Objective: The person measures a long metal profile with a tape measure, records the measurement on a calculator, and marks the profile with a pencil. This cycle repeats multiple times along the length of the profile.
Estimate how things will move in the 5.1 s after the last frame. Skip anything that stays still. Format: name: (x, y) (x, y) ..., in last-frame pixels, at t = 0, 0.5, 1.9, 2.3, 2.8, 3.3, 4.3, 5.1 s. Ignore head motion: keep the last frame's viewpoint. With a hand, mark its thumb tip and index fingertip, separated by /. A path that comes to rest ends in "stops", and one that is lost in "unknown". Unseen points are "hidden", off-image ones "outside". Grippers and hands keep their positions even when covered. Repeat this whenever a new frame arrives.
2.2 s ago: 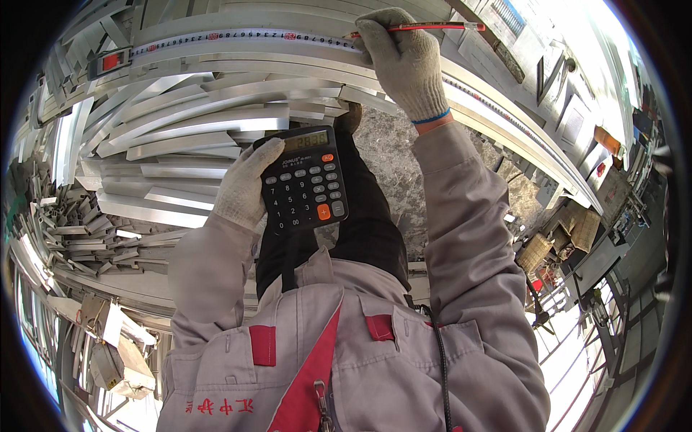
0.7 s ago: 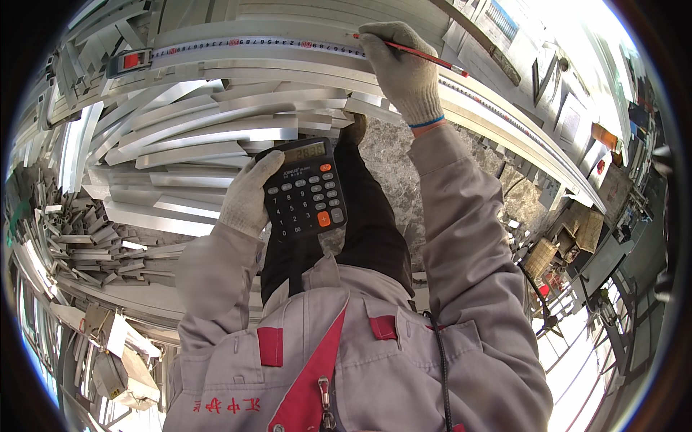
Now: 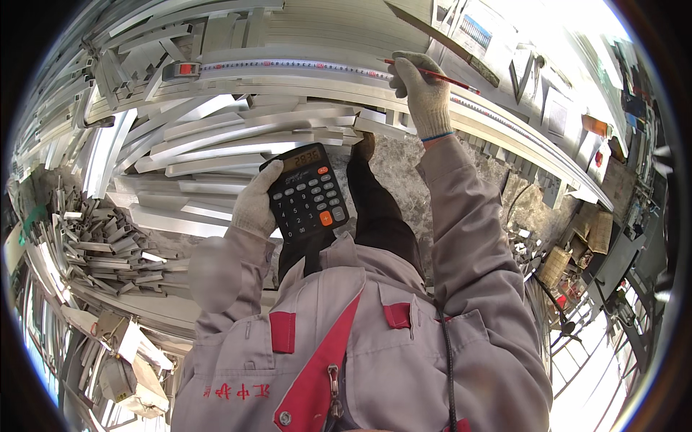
black desktop calculator: (306, 191) (289, 199) (347, 182) (345, 173) (347, 160) (336, 161) (337, 174) (343, 158)
red pencil: (432, 75) (432, 214) (407, 244) (396, 245) (366, 247) (391, 249) (467, 219) (473, 96)
left hand: (277, 162)/(290, 162) (257, 173)/(271, 169) (318, 139)/(323, 128) (320, 129)/(329, 121) (327, 121)/(337, 113) (305, 120)/(312, 112) (313, 132)/(317, 135) (322, 118)/(325, 121)
right hand: (399, 60)/(395, 58) (401, 190)/(392, 180) (392, 229)/(385, 235) (375, 236)/(369, 240) (349, 245)/(341, 246) (370, 233)/(363, 241) (444, 189)/(445, 174) (445, 85)/(438, 81)

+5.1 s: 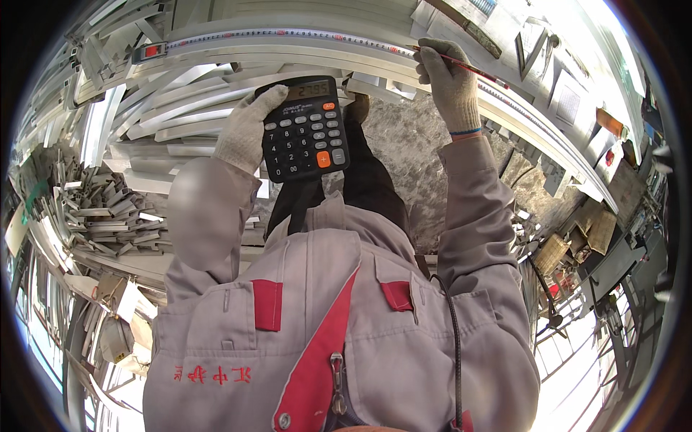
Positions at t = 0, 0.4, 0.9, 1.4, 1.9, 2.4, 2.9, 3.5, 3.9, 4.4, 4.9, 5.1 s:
black desktop calculator: (303, 127) (306, 124) (314, 125) (318, 128) stops
red pencil: (460, 64) (454, 42) (457, 42) (456, 40) (441, 32) (431, 28) (434, 30) (440, 29) (441, 29) (436, 32) (427, 31) (422, 30)
left hand: (280, 87)/(286, 89) (284, 87)/(289, 89) (294, 86)/(298, 87) (301, 92)/(306, 91) (301, 94)/(308, 98) stops
right hand: (426, 50)/(419, 45) (420, 36)/(414, 39) (426, 34)/(416, 38) (424, 35)/(416, 39) (408, 30)/(401, 35) (396, 27)/(389, 31) (402, 29)/(394, 30) (412, 23)/(403, 29) (417, 22)/(409, 27) (405, 29)/(398, 27) (395, 27)/(390, 28) (388, 25)/(383, 27)

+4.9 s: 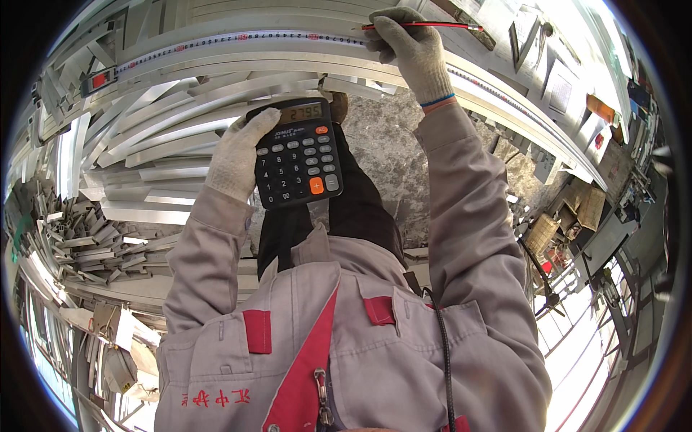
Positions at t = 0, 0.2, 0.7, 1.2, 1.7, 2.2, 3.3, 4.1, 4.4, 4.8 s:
black desktop calculator: (295, 151) (297, 152) (297, 151) (297, 153) (297, 155) (296, 155) (289, 158) (286, 159) (281, 162) (276, 170)
red pencil: (418, 24) (413, 22) (390, 14) (383, 14) (383, 14) (383, 15) (398, 29) (397, 31) (414, 57) (400, 181)
left hand: (273, 112)/(279, 113) (275, 113)/(280, 113) (277, 113)/(283, 112) (279, 114)/(284, 113) (277, 116)/(281, 116) (275, 116)/(282, 116) (268, 119)/(274, 118) (263, 121)/(271, 119) (256, 123)/(265, 121) (250, 128)/(258, 124)
right hand: (381, 20)/(374, 21) (373, 18)/(366, 21) (341, 18)/(340, 22) (337, 19)/(336, 24) (337, 19)/(336, 24) (336, 20)/(339, 24) (347, 24)/(345, 21) (347, 25)/(349, 22) (367, 39)/(360, 31) (370, 152)/(363, 142)

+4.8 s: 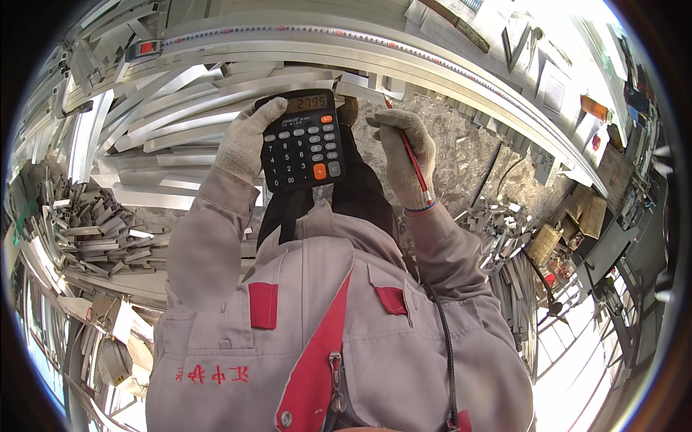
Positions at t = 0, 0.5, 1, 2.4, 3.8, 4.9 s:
black desktop calculator: (301, 140) (300, 146) (297, 160) (293, 152) (330, 130) (331, 117)
red pencil: (409, 149) (355, 216) (339, 219) (360, 234) (477, 70) (454, 40)
left hand: (282, 101)/(287, 101) (281, 105)/(285, 105) (279, 118)/(286, 113) (267, 117)/(271, 110) (310, 87)/(315, 87) (315, 77)/(318, 76)
right hand: (383, 124)/(377, 115) (339, 191)/(330, 196) (329, 206)/(317, 207) (347, 210)/(340, 218) (445, 57)/(440, 50) (422, 36)/(415, 36)

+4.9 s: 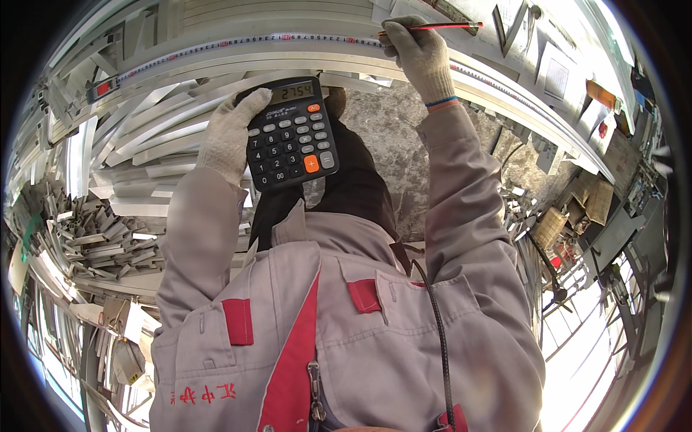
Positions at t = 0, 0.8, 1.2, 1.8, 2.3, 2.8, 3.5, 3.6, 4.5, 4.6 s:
black desktop calculator: (289, 133) (289, 136) (287, 138) (286, 143) (286, 144) (286, 145) (281, 147) (281, 147) (276, 155) (275, 155)
red pencil: (429, 26) (402, 13) (376, 7) (373, 8) (372, 9) (371, 8) (382, 13) (382, 13) (390, 25) (396, 27)
left hand: (266, 92)/(272, 89) (269, 96)/(275, 94) (266, 101)/(272, 100) (268, 107)/(273, 105) unknown
right hand: (390, 24)/(383, 24) (362, 20)/(355, 21) (336, 17)/(335, 25) (331, 18)/(332, 24) (332, 19)/(332, 22) (331, 18)/(333, 22) (335, 16)/(333, 21) (336, 16)/(333, 20) (345, 20)/(344, 19) (350, 19)/(349, 15)

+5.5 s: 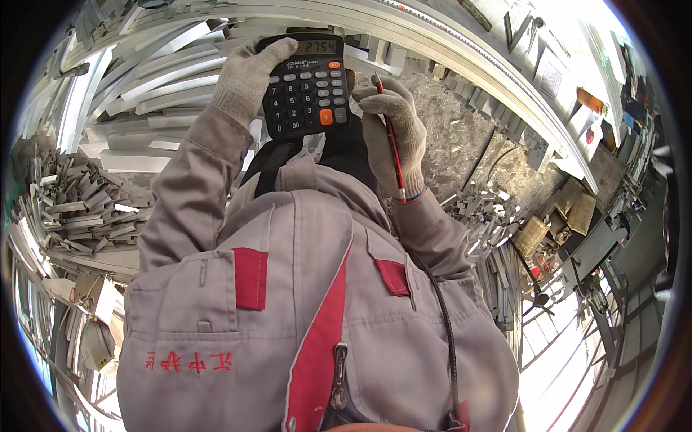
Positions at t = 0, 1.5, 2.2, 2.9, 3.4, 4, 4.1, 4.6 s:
black desktop calculator: (304, 86) (306, 86) (306, 89) (303, 98) (329, 92) (390, 81) (391, 84) (383, 84)
red pencil: (390, 136) (316, 157) (361, 165) (390, 167) (461, 166) (516, 80) (522, 77) (512, 60)
left hand: (293, 43)/(294, 45) (309, 55)/(314, 54) (292, 49)/(297, 48) (289, 54)/(293, 53) (318, 49)/(320, 49) (378, 40)/(377, 41) (379, 44)/(377, 44) (375, 47)/(374, 46)
right hand: (367, 108)/(364, 106) (306, 152)/(294, 147) (343, 141)/(337, 139) (379, 137)/(372, 130) (445, 128)/(448, 105) (495, 62)/(492, 56) (497, 57)/(492, 51) (488, 43)/(480, 40)

